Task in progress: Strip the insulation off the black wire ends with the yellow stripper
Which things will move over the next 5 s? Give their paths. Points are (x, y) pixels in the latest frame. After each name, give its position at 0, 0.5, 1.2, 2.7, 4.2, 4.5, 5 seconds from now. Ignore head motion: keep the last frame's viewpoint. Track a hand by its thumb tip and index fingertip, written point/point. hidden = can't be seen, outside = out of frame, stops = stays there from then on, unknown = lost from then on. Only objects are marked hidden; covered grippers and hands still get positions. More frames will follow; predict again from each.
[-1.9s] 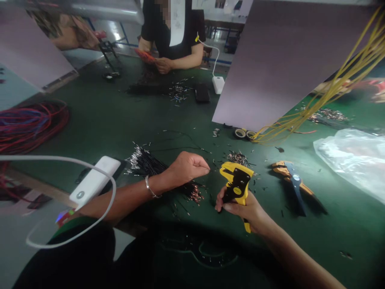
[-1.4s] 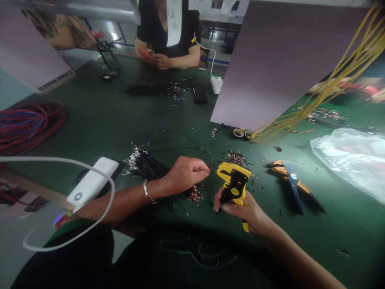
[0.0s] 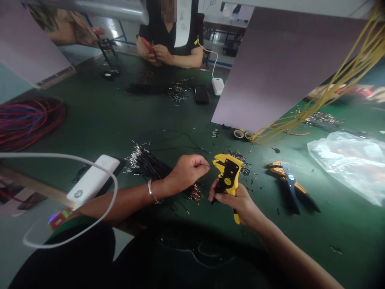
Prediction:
yellow and black wire stripper: (229, 177) (232, 173) (229, 173) (217, 182) (217, 182) (217, 179) (227, 172)
short thin black wire: (209, 167) (214, 171) (214, 174) hidden hidden (207, 183) (213, 173)
left hand: (209, 168)/(209, 172) (214, 174)/(213, 176) (213, 175)/(215, 179) (217, 184)/(212, 188) (220, 185)/(219, 187) (211, 182)/(214, 186) (214, 175)/(214, 177)
right hand: (215, 195)/(214, 188) (217, 190)/(217, 184) (214, 191)/(215, 188) (225, 189)/(223, 176) (225, 189)/(224, 187) (224, 188)/(224, 187) (225, 181)/(227, 186)

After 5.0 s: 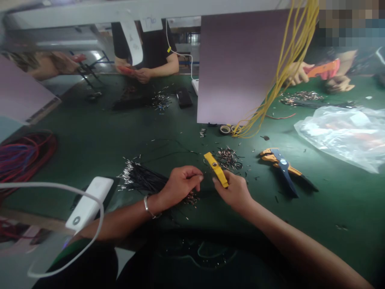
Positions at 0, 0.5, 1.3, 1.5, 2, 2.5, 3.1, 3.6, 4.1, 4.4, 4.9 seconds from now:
yellow and black wire stripper: (218, 171) (229, 182) (227, 189) stops
short thin black wire: (203, 175) (198, 169) (203, 176) (202, 176) stops
left hand: (204, 177)/(205, 179) (197, 171)/(198, 174) (201, 178)/(203, 180) (201, 178)/(203, 179) (202, 178)/(203, 180) (203, 179)/(203, 181) stops
right hand: (218, 180)/(221, 185) (224, 206)/(219, 200) (220, 215)/(215, 209) (220, 217)/(215, 210) (222, 217)/(214, 210) (220, 217)/(215, 210) stops

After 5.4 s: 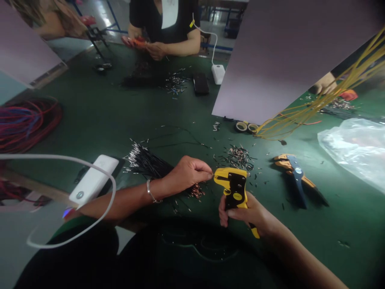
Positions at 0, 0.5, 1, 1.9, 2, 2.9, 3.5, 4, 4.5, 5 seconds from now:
yellow and black wire stripper: (236, 189) (237, 190) (236, 190) (235, 190) (235, 191) (229, 190) (229, 189) (229, 188) (235, 183) (242, 181)
short thin black wire: (213, 174) (212, 174) (212, 174) (211, 174) (211, 174) (208, 172) (208, 172) (208, 171) (207, 169) (206, 168)
left hand: (212, 176)/(212, 178) (211, 176)/(212, 177) (210, 176)/(212, 177) (208, 175)/(210, 178) (209, 175)/(210, 178) (207, 172)/(207, 176) (208, 172)/(206, 177) (207, 173)/(205, 178) (206, 170)/(204, 175) (203, 169)/(203, 174)
right hand: (227, 215)/(223, 210) (228, 214)/(223, 210) (226, 213)/(224, 211) (224, 211)/(227, 213) (223, 211)/(227, 212) (219, 208)/(225, 207) (223, 207)/(226, 205) (225, 206)/(228, 205) (229, 203)/(233, 203) (230, 204)/(228, 197)

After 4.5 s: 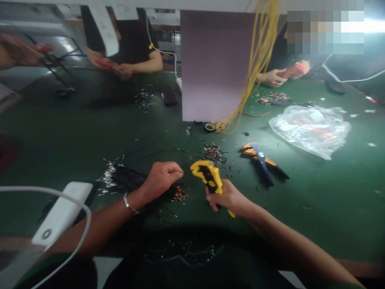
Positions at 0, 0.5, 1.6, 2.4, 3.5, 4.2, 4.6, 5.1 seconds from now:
yellow and black wire stripper: (211, 179) (216, 176) (210, 186) (211, 183) (202, 172) (200, 173) (194, 177) (192, 182)
left hand: (182, 173)/(182, 178) (180, 173)/(180, 178) (184, 176)/(185, 182) (184, 178)/(185, 183) (183, 177)/(187, 182) (186, 178)/(188, 184) (188, 182)/(192, 186) (190, 184)/(185, 193)
right hand: (208, 199)/(212, 198) (208, 200)/(207, 194) (203, 210)/(205, 208) (202, 206)/(206, 206) (195, 195)/(192, 187) (193, 190)/(193, 188) (201, 185)/(196, 176) (203, 184)/(196, 174)

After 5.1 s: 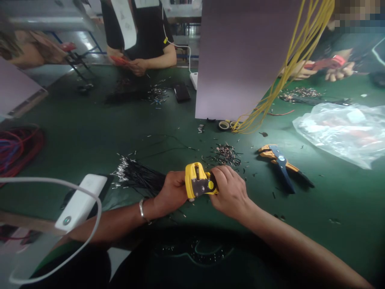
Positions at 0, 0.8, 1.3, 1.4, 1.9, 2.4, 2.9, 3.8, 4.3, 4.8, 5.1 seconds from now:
yellow and black wire stripper: (203, 182) (204, 179) (213, 174) (213, 173) (215, 170) (212, 173) (205, 181) (204, 184) (205, 183) (206, 177) (208, 173)
left hand: (202, 185)/(196, 194) (206, 185)/(204, 188) (201, 179)/(206, 182) (200, 179)/(206, 183) (198, 177)/(199, 183) (198, 179)/(197, 185) (201, 182)/(200, 185) (207, 189)/(201, 190) (206, 189)/(203, 190) (204, 183)/(205, 186) (200, 181)/(201, 187)
right hand: (214, 186)/(208, 174) (214, 185)/(211, 181) (208, 191)/(208, 190) (207, 192)/(208, 190) (206, 193)/(206, 190) (203, 191)/(206, 191) (211, 189)/(207, 183) (215, 188)/(212, 187) (216, 187)/(214, 188) (214, 185)/(214, 187) (207, 188)/(209, 190)

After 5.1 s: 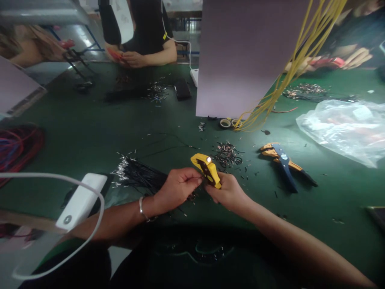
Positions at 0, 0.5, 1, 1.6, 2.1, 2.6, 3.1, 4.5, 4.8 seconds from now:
yellow and black wire stripper: (209, 173) (208, 170) (210, 171) (218, 163) (217, 165) (215, 173) (216, 175) (219, 180) (229, 174)
short thin black wire: (202, 177) (201, 177) (204, 177) (192, 167) (190, 166) (187, 167) (187, 169) (192, 175) (188, 170)
left hand: (201, 180)/(202, 186) (199, 180)/(201, 187) (198, 178)/(200, 184) (191, 169)/(191, 173) (191, 167)/(188, 170) (188, 167)/(184, 169) (191, 169)/(184, 171) (192, 176)/(191, 180) (186, 171)/(185, 175)
right hand: (208, 187)/(210, 189) (207, 187)/(209, 189) (207, 186)/(211, 188) (210, 185)/(209, 182) (212, 190)/(207, 182) (214, 200)/(207, 192) (213, 201)/(209, 196) (214, 199)/(215, 197) (224, 190)/(225, 188)

